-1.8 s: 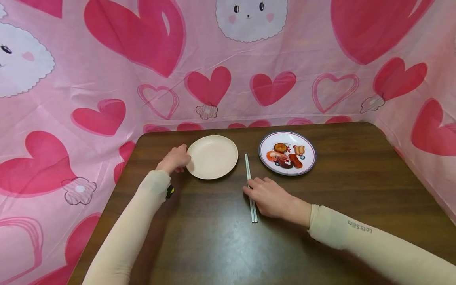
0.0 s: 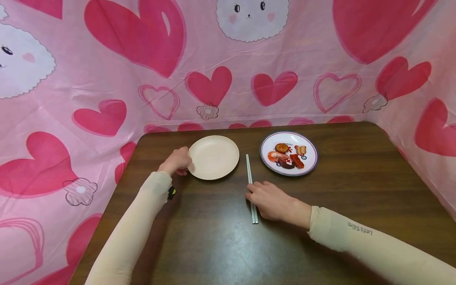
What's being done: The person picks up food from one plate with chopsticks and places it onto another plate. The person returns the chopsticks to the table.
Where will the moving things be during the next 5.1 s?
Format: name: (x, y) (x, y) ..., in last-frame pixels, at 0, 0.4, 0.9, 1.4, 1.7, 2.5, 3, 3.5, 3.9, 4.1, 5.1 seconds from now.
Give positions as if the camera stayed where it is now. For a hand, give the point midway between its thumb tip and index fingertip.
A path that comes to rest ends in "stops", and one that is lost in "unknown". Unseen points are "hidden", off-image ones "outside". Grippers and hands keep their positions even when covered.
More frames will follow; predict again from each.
pair of pale green chopsticks: (251, 188) (250, 189) (248, 191) (245, 193) (244, 194) stops
right hand: (255, 204) (253, 206) (249, 208) (245, 209) (242, 209) (235, 210) (233, 209) (233, 208) (233, 212) (232, 214) (228, 210)

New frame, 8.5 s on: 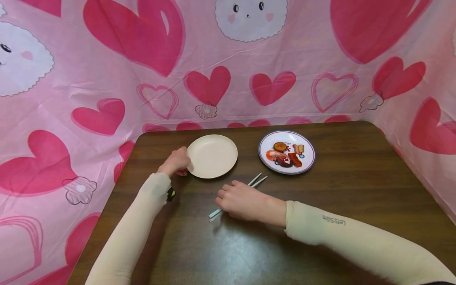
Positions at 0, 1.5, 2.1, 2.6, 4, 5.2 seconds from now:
pair of pale green chopsticks: (239, 196) (245, 193) (250, 189) (261, 179) (270, 176) (270, 183)
right hand: (224, 208) (238, 199) (245, 195) (255, 181) (266, 170) (259, 182)

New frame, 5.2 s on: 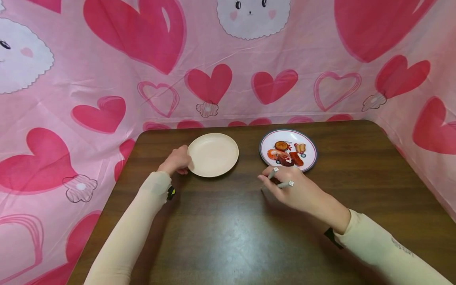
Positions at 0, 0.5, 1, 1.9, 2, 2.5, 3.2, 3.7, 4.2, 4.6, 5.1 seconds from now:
pair of pale green chopsticks: (272, 182) (273, 183) (275, 184) (275, 183) (276, 182) (281, 178) (283, 176) (284, 176) (284, 176) (284, 176) (287, 174)
right hand: (261, 182) (260, 185) (262, 185) (262, 186) (264, 184) (268, 175) (269, 174) (273, 175) stops

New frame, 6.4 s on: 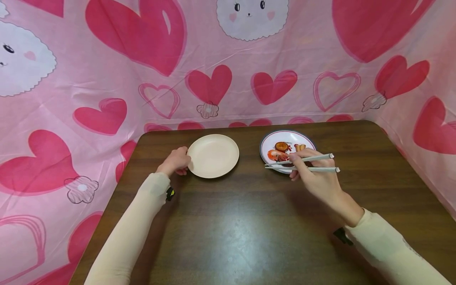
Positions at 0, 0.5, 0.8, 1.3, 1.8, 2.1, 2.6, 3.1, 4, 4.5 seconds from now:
pair of pale green chopsticks: (300, 165) (310, 161) (315, 160) (322, 157) stops
right hand: (291, 159) (300, 153) (308, 150) (315, 146) (318, 146) (318, 147) (315, 147) (317, 147) (319, 148) (322, 148)

